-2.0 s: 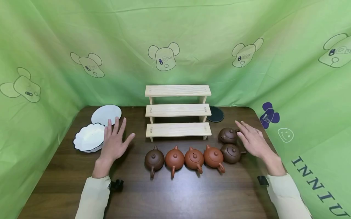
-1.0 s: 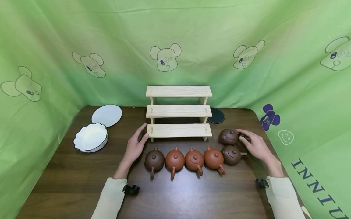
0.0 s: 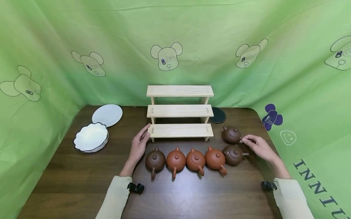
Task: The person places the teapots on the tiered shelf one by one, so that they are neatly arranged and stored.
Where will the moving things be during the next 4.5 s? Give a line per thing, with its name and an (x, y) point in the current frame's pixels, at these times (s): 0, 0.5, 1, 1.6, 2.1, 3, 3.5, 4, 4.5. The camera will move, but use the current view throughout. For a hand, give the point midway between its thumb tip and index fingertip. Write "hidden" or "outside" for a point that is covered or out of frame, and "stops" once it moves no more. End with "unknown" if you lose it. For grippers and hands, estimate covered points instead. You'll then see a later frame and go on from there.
dark brown clay teapot: (231, 135) (231, 135) (231, 135) (236, 129) (236, 120) (221, 111) (204, 103) (190, 93) (176, 89)
right hand: (246, 141) (244, 143) (243, 144) (246, 138) (244, 130) (228, 119) (209, 110) (193, 99) (178, 95)

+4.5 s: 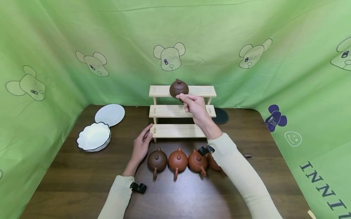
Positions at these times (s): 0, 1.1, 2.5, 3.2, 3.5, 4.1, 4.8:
dark brown clay teapot: (179, 89) (172, 85) stops
right hand: (180, 95) (170, 90) (181, 94) (198, 101) (205, 108) (217, 120) (241, 138)

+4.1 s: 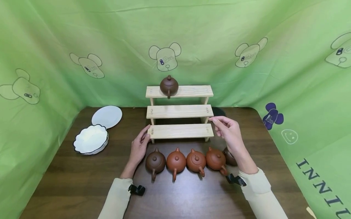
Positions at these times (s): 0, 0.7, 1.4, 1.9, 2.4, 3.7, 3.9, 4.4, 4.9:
dark brown clay teapot: (229, 157) (229, 157) (229, 157) (233, 156) (234, 155) (236, 141) (234, 137) (224, 127) (215, 114)
right hand: (214, 119) (239, 137) (249, 153) (250, 162) (247, 167) (245, 152) (243, 148) (230, 137) (222, 122)

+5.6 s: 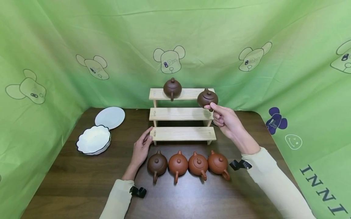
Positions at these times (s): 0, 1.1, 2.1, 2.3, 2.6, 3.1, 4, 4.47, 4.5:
dark brown clay teapot: (207, 99) (197, 89) stops
right hand: (212, 105) (199, 93) (203, 95) (206, 96) (210, 98) (213, 107) (226, 138) (228, 150) (228, 151)

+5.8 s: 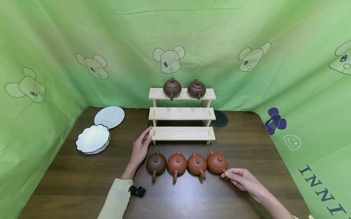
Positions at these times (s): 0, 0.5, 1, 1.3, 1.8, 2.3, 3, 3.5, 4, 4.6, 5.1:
red-orange clay teapot: (217, 163) (217, 163) (218, 160) (223, 151) (214, 142) (198, 133) (185, 119) (178, 116) (172, 113) (169, 111) (169, 111)
right hand: (227, 177) (225, 178) (226, 174) (229, 165) (219, 155) (202, 145) (187, 129) (178, 125) (171, 121) (166, 120) (167, 120)

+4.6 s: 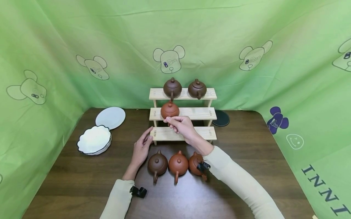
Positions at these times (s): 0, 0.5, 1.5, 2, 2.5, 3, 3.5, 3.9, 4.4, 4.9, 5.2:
right hand: (167, 120) (168, 121) (185, 125) (194, 134) (203, 143) (209, 152) (213, 164) (213, 172) (209, 178) (205, 180) (205, 180)

